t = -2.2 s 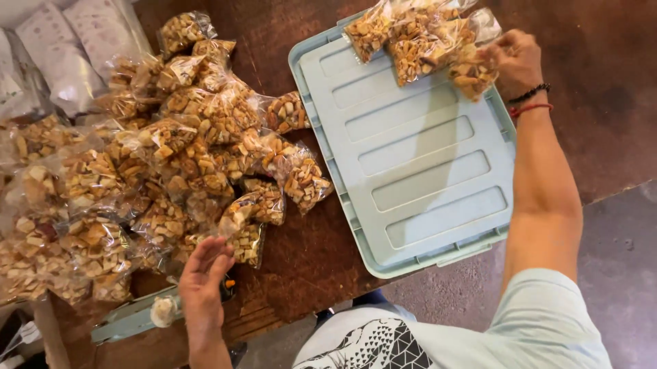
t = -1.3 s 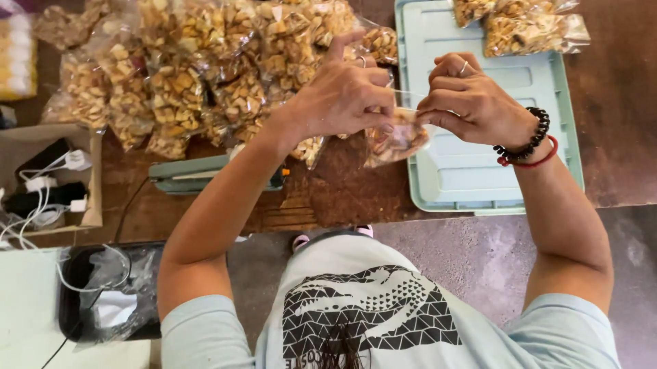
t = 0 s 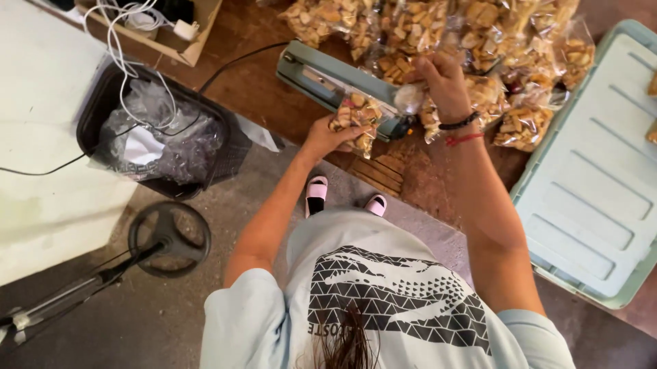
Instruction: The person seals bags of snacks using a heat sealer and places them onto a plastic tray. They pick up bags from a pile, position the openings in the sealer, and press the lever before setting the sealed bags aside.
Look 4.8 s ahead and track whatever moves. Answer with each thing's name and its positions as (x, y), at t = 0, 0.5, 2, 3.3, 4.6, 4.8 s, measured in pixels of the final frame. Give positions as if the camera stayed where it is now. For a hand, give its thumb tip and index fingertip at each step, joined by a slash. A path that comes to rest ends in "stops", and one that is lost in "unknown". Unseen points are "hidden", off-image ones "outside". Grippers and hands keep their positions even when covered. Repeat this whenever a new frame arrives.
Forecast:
clear bag of snacks: (358, 121) (354, 115) outside hidden hidden hidden
clear bag of snacks: hidden hidden hidden (632, 155) (526, 172) (512, 179)
teal heat sealer with lever: (342, 89) (336, 79) (362, 114) stops
left hand: (359, 130)/(358, 123) (354, 123)/(350, 115) (321, 32)/(308, 1) (570, 152)/(574, 132) (553, 168)/(553, 150) (527, 172)/(515, 154)
right hand: (419, 67)/(414, 68) (398, 72)/(398, 72) (595, 368)/(615, 345) outside (584, 198)/(601, 196) (555, 196)/(577, 200)

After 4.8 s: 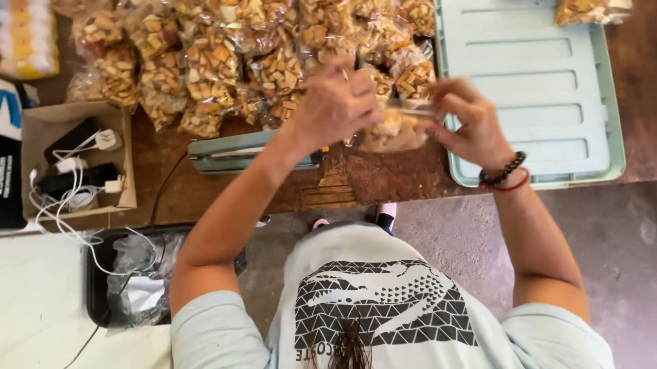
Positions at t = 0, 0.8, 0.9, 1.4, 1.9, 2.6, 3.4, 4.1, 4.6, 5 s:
clear bag of snacks: (393, 128) (324, 187) (325, 202) (326, 185) (291, 172) (296, 165) (282, 168) (277, 165) stops
teal heat sealer with lever: (251, 153) (251, 153) (251, 153) (251, 153) (251, 153) (245, 148) (247, 143) (236, 143) (236, 143) (246, 142)
left hand: (383, 118)/(365, 109) (323, 177)/(315, 154) (326, 184)/(323, 165) (325, 195)/(327, 179) (288, 183)/(292, 173) (292, 178)/(297, 169) (281, 176)/(284, 170) (277, 174)/(278, 166) (275, 168)/(275, 162) (275, 171)/(273, 162)
right hand: (415, 125)/(433, 118) (332, 176)/(333, 174) (329, 176)/(330, 175) (328, 151)/(323, 155) (298, 99)/(295, 102) (272, 128)/(270, 124) (282, 118)/(278, 121) (281, 108)/(269, 111) (278, 105)/(268, 107) (269, 99)/(272, 104)

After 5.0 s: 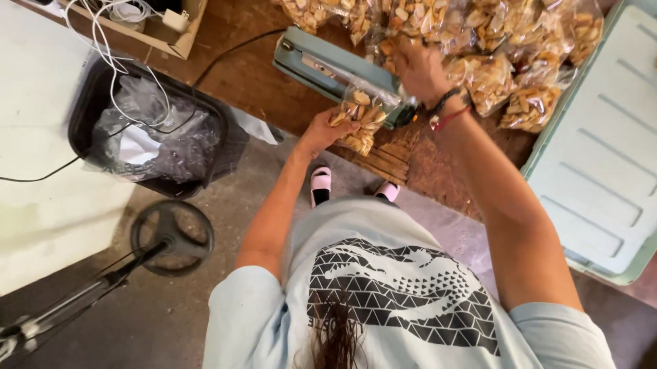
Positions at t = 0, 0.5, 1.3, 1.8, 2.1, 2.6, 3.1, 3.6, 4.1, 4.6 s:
clear bag of snacks: (360, 118) (357, 124) outside hidden hidden hidden hidden hidden hidden hidden
clear bag of snacks: hidden hidden outside outside outside outside (444, 165) (373, 137) (370, 122) (372, 118)
teal heat sealer with lever: (341, 76) (342, 82) (342, 82) (342, 82) (342, 82) (342, 82) (342, 82) (342, 82) (354, 85) (353, 81)
left hand: (355, 124)/(354, 112) (352, 132)/(351, 118) outside (484, 45)/(485, 8) (505, 57)/(504, 31) (566, 153)/(579, 102) (434, 169)/(434, 154) (373, 132)/(371, 127) (370, 123)/(369, 117) (371, 124)/(367, 114)
right hand: (399, 50)/(394, 56) (393, 40)/(391, 37) (575, 195)/(572, 188) outside outside outside (475, 134)/(485, 129) (452, 73)/(445, 73) (419, 86)/(415, 87) (422, 82)/(414, 75)

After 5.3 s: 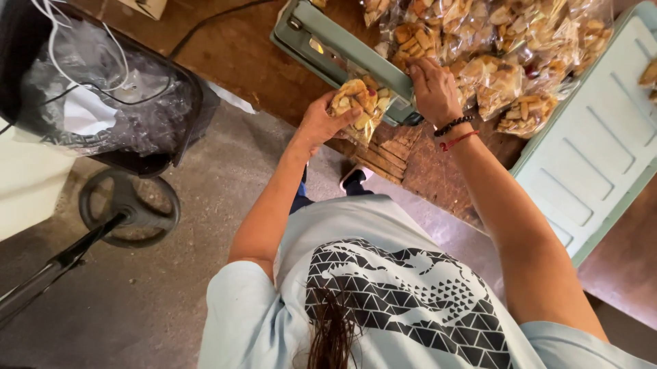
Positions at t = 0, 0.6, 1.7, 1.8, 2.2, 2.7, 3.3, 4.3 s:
clear bag of snacks: (361, 107) (360, 130) outside outside hidden hidden hidden hidden
clear bag of snacks: outside outside outside outside (656, 106) (654, 167) (581, 191) (395, 148)
teal heat sealer with lever: (344, 59) (345, 65) (365, 87) stops
left hand: (359, 112)/(350, 95) (348, 143)/(347, 117) outside (482, 1)/outside (471, 51)/(475, 6) (597, 172)/outside (552, 171)/(552, 160) (386, 160)/(382, 145)
right hand: (416, 66)/(408, 61) (422, 53)/(415, 63) (579, 162)/(576, 159) (610, 147)/(613, 145) outside (644, 171)/outside (574, 208)/(604, 210) (451, 124)/(450, 115)

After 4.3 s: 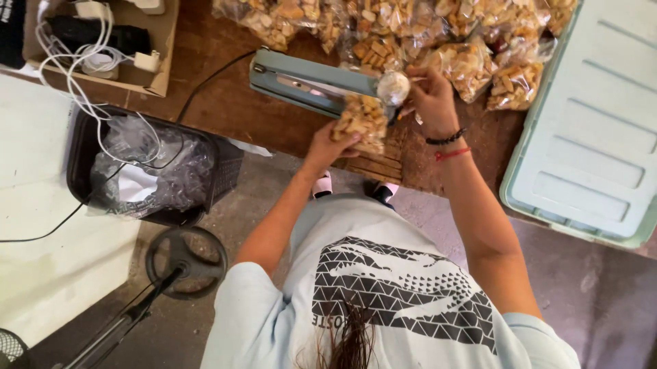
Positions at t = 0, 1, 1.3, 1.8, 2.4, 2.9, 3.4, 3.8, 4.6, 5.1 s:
clear bag of snacks: (362, 123) (337, 115) (333, 112) (330, 113) outside hidden hidden hidden hidden hidden
clear bag of snacks: outside outside outside outside outside outside outside outside (522, 142) (471, 140)
teal heat sealer with lever: (320, 86) (315, 77) (310, 73) (312, 81) stops
left hand: (357, 136)/(355, 125) (333, 127)/(322, 109) (334, 119)/(328, 113) (327, 115)/(329, 111) outside outside outside (506, 46)/(516, 21) (537, 140)/(576, 125) (450, 142)/(443, 128)
right hand: (410, 84)/(408, 76) (380, 66)/(377, 62) (376, 62)/(374, 59) (370, 66)/(371, 68) (475, 80)/(468, 74) outside outside outside (545, 149)/(545, 148) (488, 165)/(520, 164)

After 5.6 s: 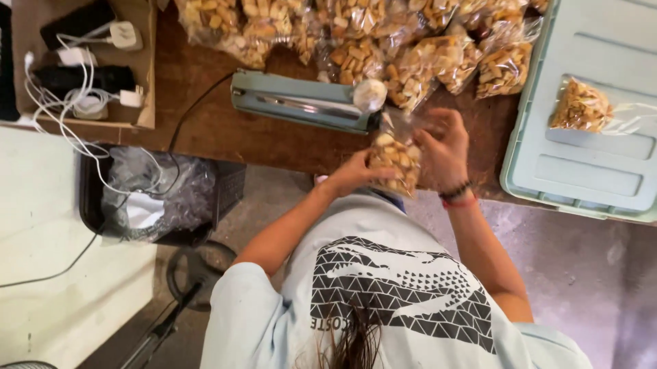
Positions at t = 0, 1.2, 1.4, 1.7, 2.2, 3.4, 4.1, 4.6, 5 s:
clear bag of snacks: (395, 159) (328, 128) (328, 127) (324, 126) (325, 144) hidden hidden hidden hidden
clear bag of snacks: (585, 107) (585, 107) (585, 107) (585, 107) (585, 107) (572, 104) (482, 109) (455, 132) (419, 161)
teal heat sealer with lever: (303, 100) (295, 92) (295, 90) (291, 90) (316, 97) (337, 88) stops
left hand: (394, 175)/(394, 154) (330, 139)/(324, 129) (331, 139)/(324, 129) (327, 137)/(321, 126) (313, 152)/(319, 133) (562, 94)/(628, 60) (499, 76)/(483, 88) (467, 123)/(458, 110) (430, 129)/(436, 123)
right hand: (418, 132)/(431, 114) (368, 80)/(360, 71) (368, 79)/(360, 70) (363, 75)/(355, 67) (391, 64)/(386, 59) (613, 91)/(623, 92) (530, 114)/(547, 103) (489, 132)/(508, 141) (459, 128)/(474, 105)

